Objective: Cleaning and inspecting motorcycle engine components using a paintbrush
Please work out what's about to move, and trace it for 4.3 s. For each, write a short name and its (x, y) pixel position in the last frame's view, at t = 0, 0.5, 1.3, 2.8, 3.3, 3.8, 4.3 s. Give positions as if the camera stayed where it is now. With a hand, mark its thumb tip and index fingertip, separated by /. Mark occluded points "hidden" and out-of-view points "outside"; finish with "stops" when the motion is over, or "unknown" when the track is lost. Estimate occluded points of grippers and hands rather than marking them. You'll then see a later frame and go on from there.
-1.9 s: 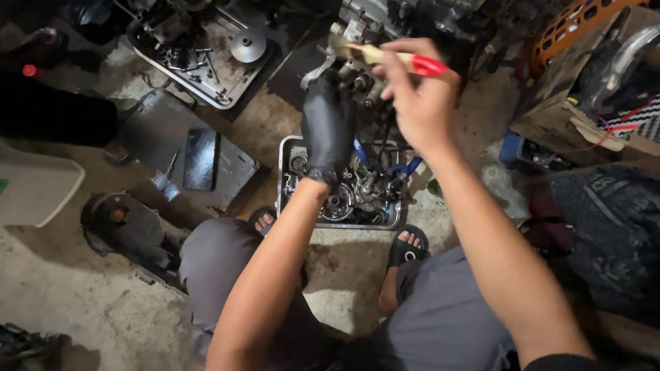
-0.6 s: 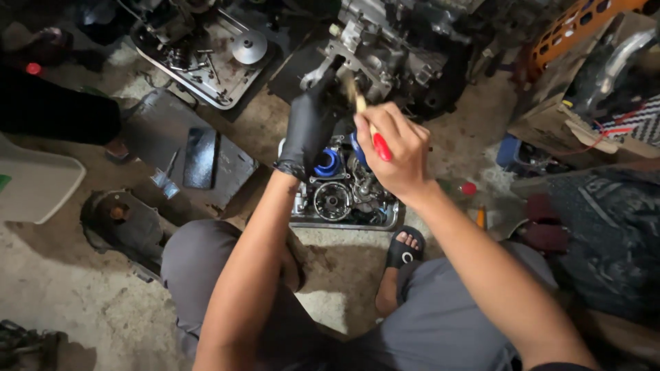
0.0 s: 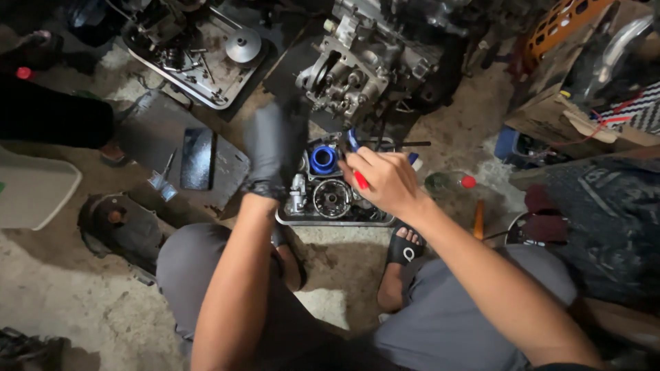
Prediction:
paintbrush with red-tipped wooden handle: (349, 165) (336, 139) (320, 160) (332, 147) (447, 124) (471, 122) (460, 125)
left hand: (305, 112)/(299, 109) (287, 89)/(293, 89) (306, 89)/(304, 88) (320, 107)/(320, 96) (328, 133)/(326, 129) (326, 126)/(330, 129) (332, 123)/(332, 127)
right hand: (345, 168)/(355, 173) (330, 161)/(335, 156) (316, 162)/(326, 160) (323, 168)/(328, 165) (463, 102)/(441, 120) (500, 105)/(468, 118) (487, 109)/(456, 120)

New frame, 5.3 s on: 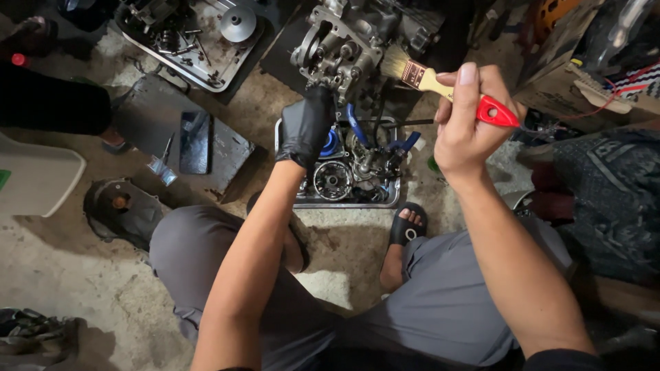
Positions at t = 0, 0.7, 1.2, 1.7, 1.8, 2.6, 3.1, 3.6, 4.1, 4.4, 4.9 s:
right hand: (472, 71)/(443, 83) (468, 70)/(438, 82) (463, 71)/(435, 82) (460, 73)/(433, 84) (462, 71)/(434, 82) (459, 73)/(433, 84) stops

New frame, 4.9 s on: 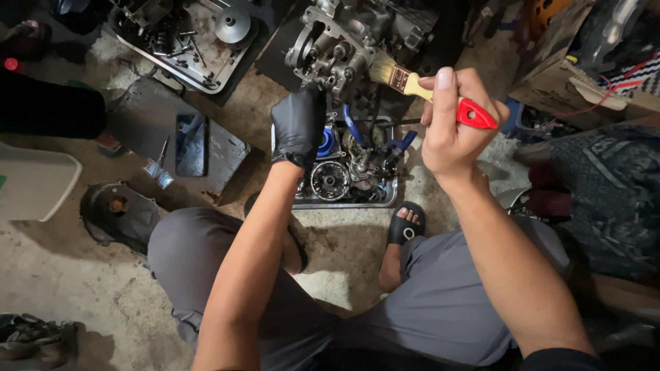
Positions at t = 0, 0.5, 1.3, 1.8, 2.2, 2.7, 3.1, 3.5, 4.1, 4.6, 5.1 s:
left hand: (314, 94)/(320, 98) (319, 93)/(320, 100) (320, 91)/(321, 97) (325, 90)/(321, 99) (322, 92)/(320, 100) (324, 91)/(323, 101) (324, 95)/(321, 95) (325, 98)/(321, 92) (322, 109)/(320, 95) (324, 99)/(325, 92) (326, 93)/(321, 96)

